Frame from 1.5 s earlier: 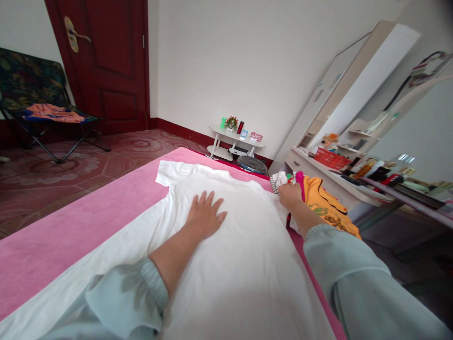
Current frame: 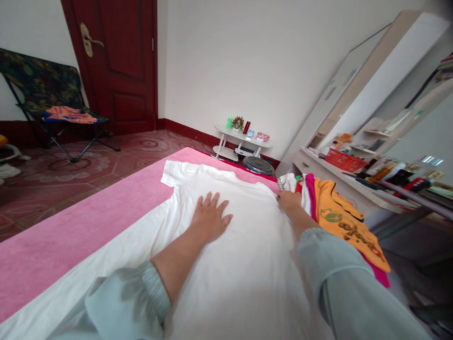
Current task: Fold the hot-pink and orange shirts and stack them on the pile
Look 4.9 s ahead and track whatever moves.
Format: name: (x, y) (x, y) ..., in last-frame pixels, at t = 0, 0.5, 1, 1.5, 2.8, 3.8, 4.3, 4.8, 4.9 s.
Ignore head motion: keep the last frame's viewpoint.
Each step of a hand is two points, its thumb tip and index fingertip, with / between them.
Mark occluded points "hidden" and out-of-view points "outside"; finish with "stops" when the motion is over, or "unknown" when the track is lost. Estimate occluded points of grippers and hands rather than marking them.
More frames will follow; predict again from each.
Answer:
white T-shirt: (232, 253) (228, 254) outside outside hidden hidden hidden hidden outside
left hand: (232, 215)/(227, 201) (232, 214)/(227, 201) (231, 215)/(227, 202) (199, 231)/(205, 213) unknown
right hand: (280, 196)/(279, 197) (279, 196)/(277, 193) (266, 236)/(270, 221) (257, 250)/(256, 230) (248, 240)/(242, 224) (231, 208)/(230, 201) (229, 180)/(228, 177) (243, 184)/(244, 182) (243, 190)/(244, 187)

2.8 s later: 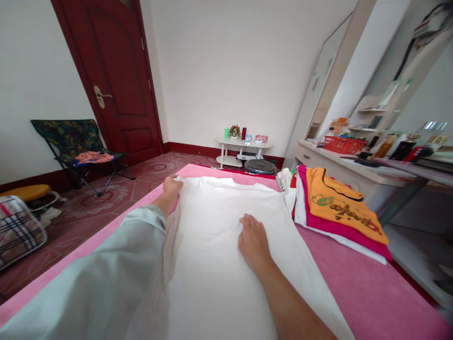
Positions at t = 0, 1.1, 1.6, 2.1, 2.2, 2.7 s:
white T-shirt: hidden (158, 308) (125, 296) (192, 272) (206, 264) (223, 252)
right hand: (246, 233)/(240, 221) (228, 208)/(227, 202) (222, 184)/(222, 182) (235, 186)/(237, 184) (237, 191)/(239, 188) (238, 198)/(241, 192)

